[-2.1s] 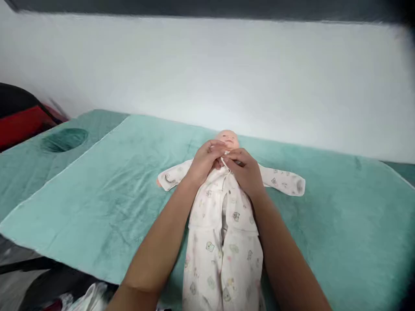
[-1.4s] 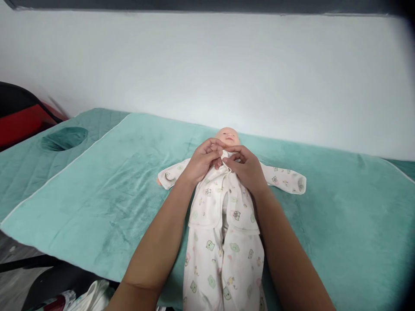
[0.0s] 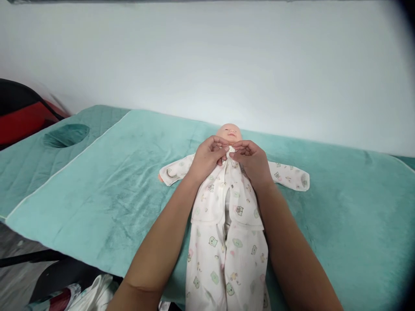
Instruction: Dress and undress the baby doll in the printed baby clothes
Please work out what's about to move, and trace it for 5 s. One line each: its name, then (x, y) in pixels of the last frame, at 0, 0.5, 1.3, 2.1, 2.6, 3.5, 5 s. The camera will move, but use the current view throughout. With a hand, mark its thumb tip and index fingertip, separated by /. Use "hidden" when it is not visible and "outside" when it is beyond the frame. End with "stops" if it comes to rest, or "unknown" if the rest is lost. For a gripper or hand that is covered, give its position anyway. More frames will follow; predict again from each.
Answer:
left hand: (231, 148)/(228, 145) (228, 151)/(229, 148) (228, 147)/(229, 148) (229, 165)/(227, 167) (231, 163)/(227, 165) (230, 159)/(229, 165) (220, 161)/(230, 161)
right hand: (232, 154)/(234, 147) (233, 155)/(234, 146) (245, 145)/(246, 147) (231, 165)/(234, 168) (237, 162)/(236, 166) (230, 168)/(233, 160) (237, 155)/(238, 153)

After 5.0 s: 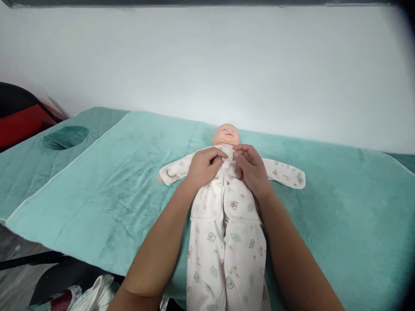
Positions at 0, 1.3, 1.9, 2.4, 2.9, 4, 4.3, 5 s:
left hand: (218, 160)/(227, 160) (226, 183)/(224, 181) (226, 182)/(224, 176) (226, 180)/(223, 177) (224, 181)/(221, 177) (224, 173)/(223, 178) (218, 183)/(217, 185) (205, 232)/(211, 225)
right hand: (234, 153)/(235, 152) (225, 178)/(230, 190) (228, 179)/(227, 191) (222, 189)/(230, 182) (221, 187)/(230, 182) (237, 153)/(240, 165) (229, 172)/(242, 186) (255, 232)/(256, 238)

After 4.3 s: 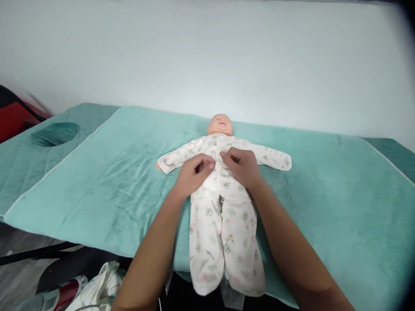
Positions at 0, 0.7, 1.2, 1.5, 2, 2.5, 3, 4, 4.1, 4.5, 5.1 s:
pastel-print baby pants: (224, 243) (224, 243) (224, 243) (224, 243) (224, 243) (224, 243) (224, 243) (224, 243) (224, 237) (230, 252) (227, 252)
left hand: (213, 165)/(213, 167) (203, 208)/(208, 201) (157, 163)/(156, 167) (163, 164)/(159, 166) (151, 158)/(149, 160) (150, 157)/(147, 155) (180, 163)/(176, 150) (217, 282)/(219, 262) (216, 287)/(214, 265) outside outside/(208, 301)
right hand: (222, 154)/(235, 166) (247, 204)/(248, 209) (279, 163)/(282, 160) (278, 156)/(282, 164) (290, 151)/(293, 160) (290, 151)/(293, 160) (264, 164)/(262, 150) (257, 271)/(259, 253) (251, 293)/(255, 285) outside outside

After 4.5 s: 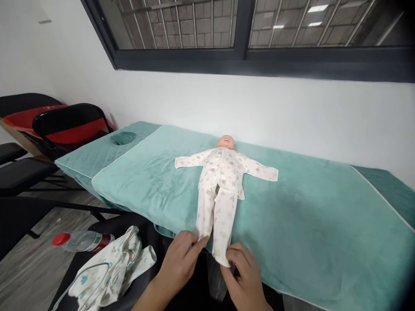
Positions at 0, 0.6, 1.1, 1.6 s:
left hand: (196, 248)/(212, 238) (189, 240)/(197, 231) (188, 206)/(189, 214) (208, 168)/(208, 161)
right hand: (225, 260)/(225, 267) (228, 262)/(221, 261) (232, 230)/(234, 240) (236, 172)/(235, 170)

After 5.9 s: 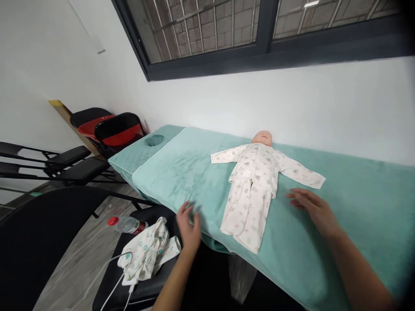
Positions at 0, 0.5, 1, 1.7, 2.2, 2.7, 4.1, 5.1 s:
white baby garment with teal print: (148, 251) (154, 238) (199, 175) (312, 199) (320, 198) stops
left hand: (196, 212)/(193, 205) (151, 247)/(145, 243) (199, 184)/(189, 169) (223, 196)/(229, 194) (237, 155)/(239, 154) (253, 145)/(260, 144) (253, 152)/(259, 152) (252, 163)/(256, 163)
right hand: (297, 195)/(293, 193) (299, 193)/(295, 194) (242, 200)/(256, 170) (313, 214)/(324, 197) (266, 168)/(268, 161) (260, 145)/(260, 150) (263, 156)/(262, 158) (258, 169)/(265, 172)

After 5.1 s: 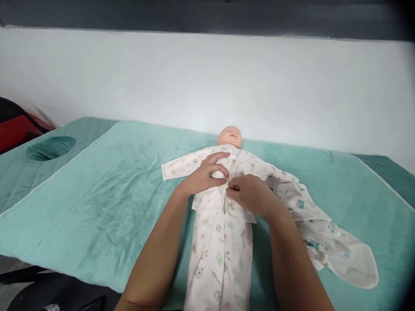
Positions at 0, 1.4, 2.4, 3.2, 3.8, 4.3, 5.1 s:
baby doll: (230, 137) (230, 137) (230, 137) (229, 138) (242, 134) (234, 140) (233, 138)
pastel-print baby shirt: (226, 181) (227, 177) (255, 180) (196, 180) (201, 183) (198, 184) (262, 186)
pastel-print baby pants: (220, 258) (220, 258) (220, 258) (229, 245) (231, 249) (227, 253) (227, 246)
left hand: (224, 180)/(229, 181) (207, 155)/(207, 156) (195, 157)/(194, 157) (187, 156)/(188, 159) (181, 158)/(185, 158) (182, 166)/(186, 159) (234, 166)/(242, 160)
right hand: (233, 189)/(244, 196) (255, 174)/(259, 181) (269, 182)/(271, 180) (192, 164)/(191, 159) (205, 152)/(204, 150) (195, 160)/(196, 155) (263, 173)/(266, 164)

